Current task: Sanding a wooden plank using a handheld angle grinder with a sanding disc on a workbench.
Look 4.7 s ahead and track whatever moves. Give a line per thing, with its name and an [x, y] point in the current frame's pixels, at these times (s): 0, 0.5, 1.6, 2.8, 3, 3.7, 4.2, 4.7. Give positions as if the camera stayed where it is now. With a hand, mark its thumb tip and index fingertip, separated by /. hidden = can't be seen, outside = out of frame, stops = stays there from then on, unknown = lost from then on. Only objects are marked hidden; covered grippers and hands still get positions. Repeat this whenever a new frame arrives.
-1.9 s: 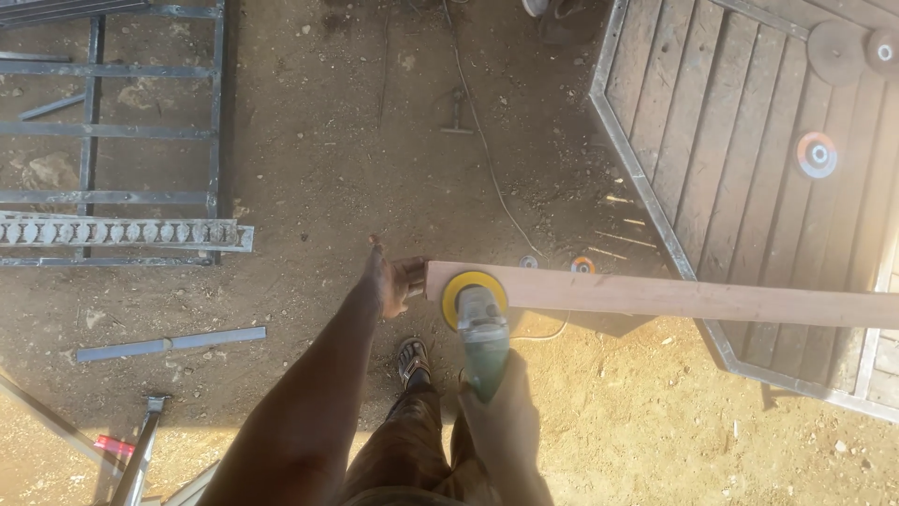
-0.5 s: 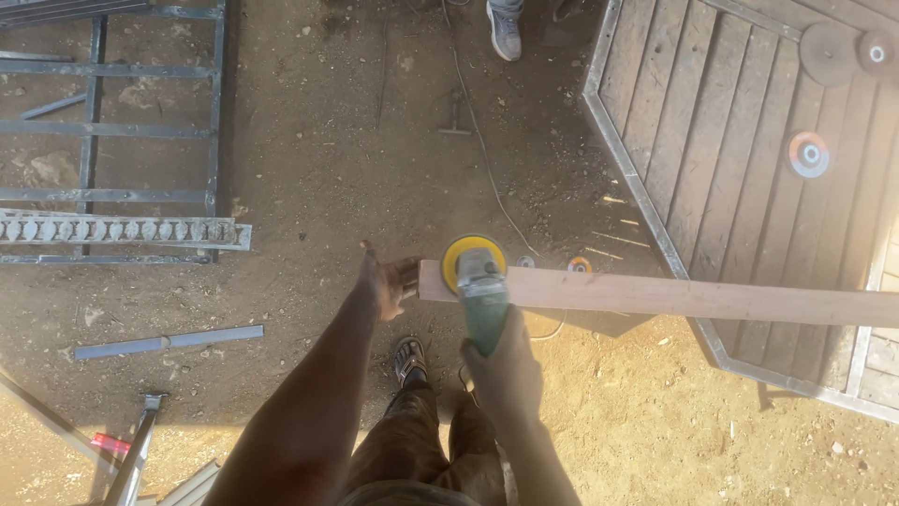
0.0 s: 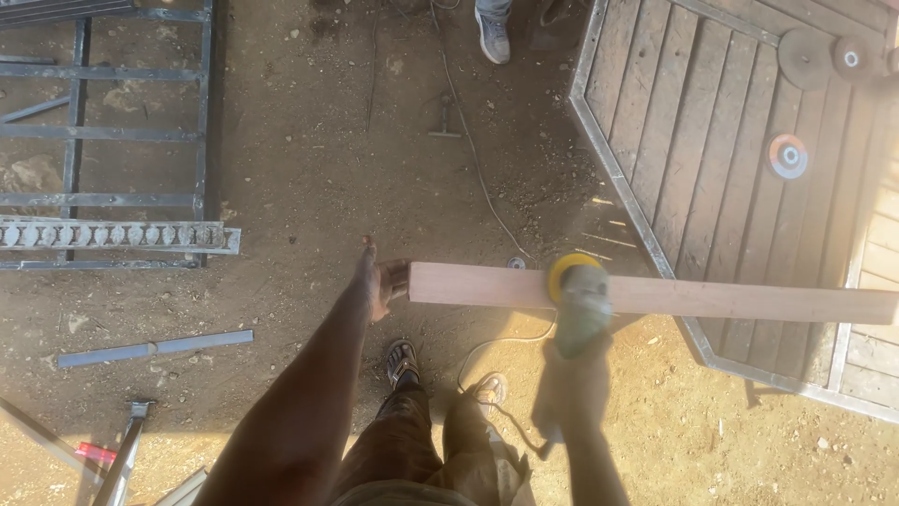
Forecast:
long wooden plank: [656, 297] [661, 293] [676, 297] [672, 296] [665, 294] [697, 290] [725, 298] [729, 299]
green angle grinder with yellow sanding disc: [580, 312] [603, 323] [541, 333] [645, 345] [581, 315] [647, 303] [662, 316] [761, 342]
left hand: [363, 240]/[415, 267] [365, 239]/[415, 269] [404, 244]/[413, 263] [403, 256]/[416, 272] [371, 251]/[408, 264] [441, 244]/[433, 256] [512, 246]/[489, 275] [511, 245]/[488, 278]
right hand: [552, 344]/[587, 341] [578, 359]/[606, 356] [523, 377]/[550, 366] [609, 370]/[648, 376] [554, 351]/[586, 345] [627, 341]/[654, 337] [651, 357]/[668, 349] [732, 368]/[756, 370]

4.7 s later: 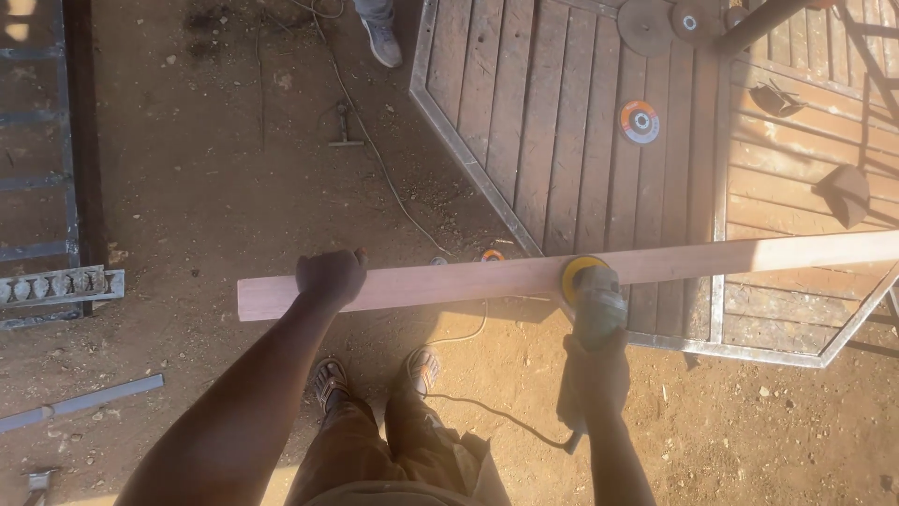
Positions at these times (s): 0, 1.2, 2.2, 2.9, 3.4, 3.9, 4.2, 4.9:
long wooden plank: [583, 273] [571, 271] [583, 285] [575, 281] [526, 294] [526, 301] [534, 296] [570, 292]
green angle grinder with yellow sanding disc: [597, 312] [394, 324] [537, 349] [372, 359] [387, 338] [366, 353] [452, 352] [451, 333]
left hand: [363, 249]/[346, 286] [266, 248]/[266, 274] [264, 259]/[268, 278] [243, 267]/[252, 287] [176, 290]/[253, 301] [168, 294]/[252, 305] [180, 294]/[257, 304] [277, 289]/[237, 277]
right hand: [570, 343]/[599, 341] [400, 375]/[425, 348] [515, 384]/[542, 377] [374, 411]/[399, 380] [370, 384]/[402, 371] [353, 407]/[379, 382] [421, 388]/[459, 387] [446, 380]/[468, 362]

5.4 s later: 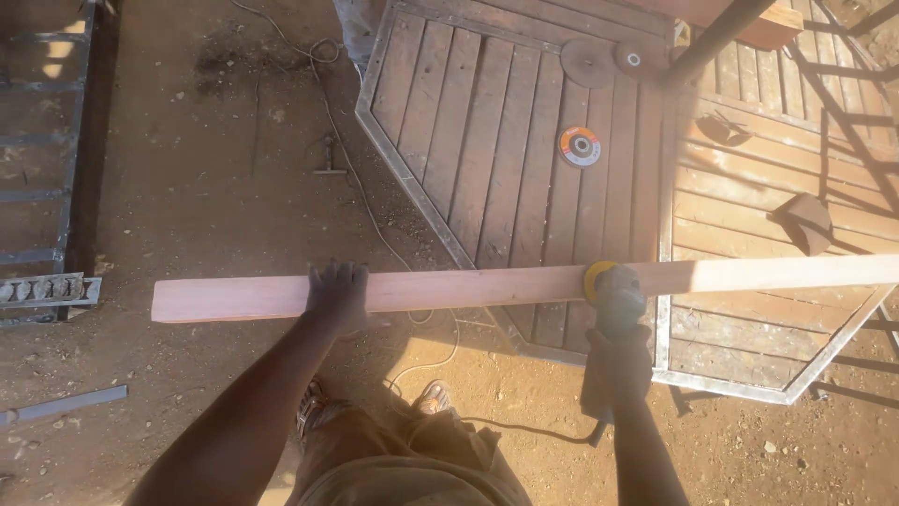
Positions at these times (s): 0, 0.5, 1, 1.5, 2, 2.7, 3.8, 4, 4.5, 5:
green angle grinder with yellow sanding disc: [617, 309] [461, 309] [614, 310] [517, 321] [477, 329] [505, 313] [616, 311] [628, 309] [595, 311] [693, 317]
left hand: [375, 313]/[361, 274] [365, 321]/[353, 275] [354, 308]/[356, 280] [358, 314]/[357, 282] [362, 315]/[358, 279] [359, 311]/[360, 279] [424, 321]/[414, 277] [420, 319]/[414, 275] [423, 317]/[417, 274] [419, 312]/[418, 274]
right hand: [591, 338]/[620, 333] [479, 351]/[491, 330] [586, 340]/[614, 335] [513, 369]/[530, 352] [472, 380]/[497, 356] [488, 357]/[512, 351] [627, 359]/[628, 337] [631, 353]/[640, 333] [598, 358]/[608, 336] [670, 347]/[697, 348]

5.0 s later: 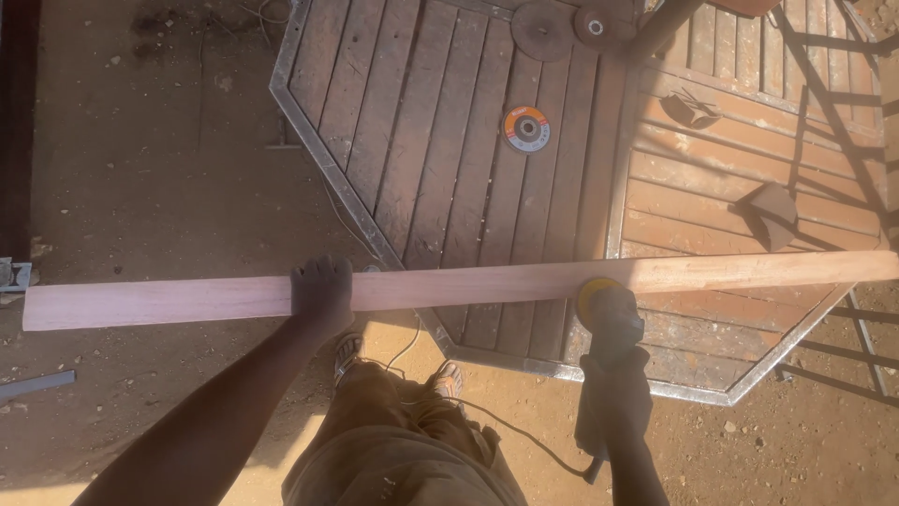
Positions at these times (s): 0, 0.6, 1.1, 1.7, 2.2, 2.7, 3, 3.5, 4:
long wooden plank: [464, 285] [461, 288] [468, 287] [486, 284] [478, 284] [479, 282] [479, 284] [468, 284] [448, 286]
green angle grinder with yellow sanding disc: [612, 327] [564, 298] [642, 301] [723, 296] [666, 291] [590, 309] [704, 316] [578, 311] [627, 297]
left hand: [341, 309]/[337, 270] [339, 311]/[335, 275] [415, 315]/[412, 265] [456, 289]/[469, 271] [449, 300]/[454, 266] [449, 297]/[455, 269] [455, 304]/[457, 257] [446, 313]/[447, 269] [371, 313]/[373, 272]
right hand: [584, 360]/[615, 360] [569, 347]/[565, 324] [634, 339]/[643, 328] [693, 318]/[719, 316] [657, 331]/[666, 321] [609, 357]/[607, 341] [679, 350]/[702, 346] [594, 360]/[596, 331] [610, 337]/[628, 334]

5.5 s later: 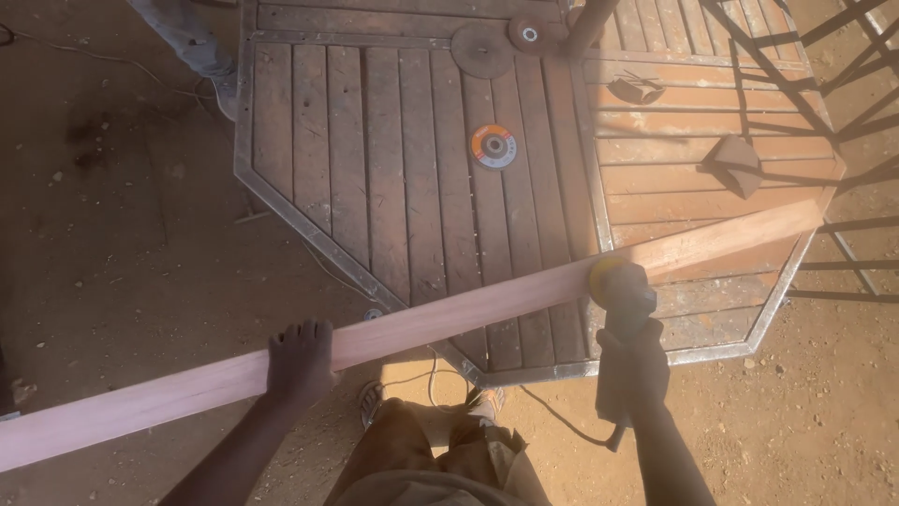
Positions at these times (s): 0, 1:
long wooden plank: [410, 327] [494, 307]
green angle grinder with yellow sanding disc: [625, 305] [661, 276]
left hand: [336, 373]/[324, 335] [506, 308]/[513, 285]
right hand: [603, 339]/[632, 338] [668, 310]/[670, 292]

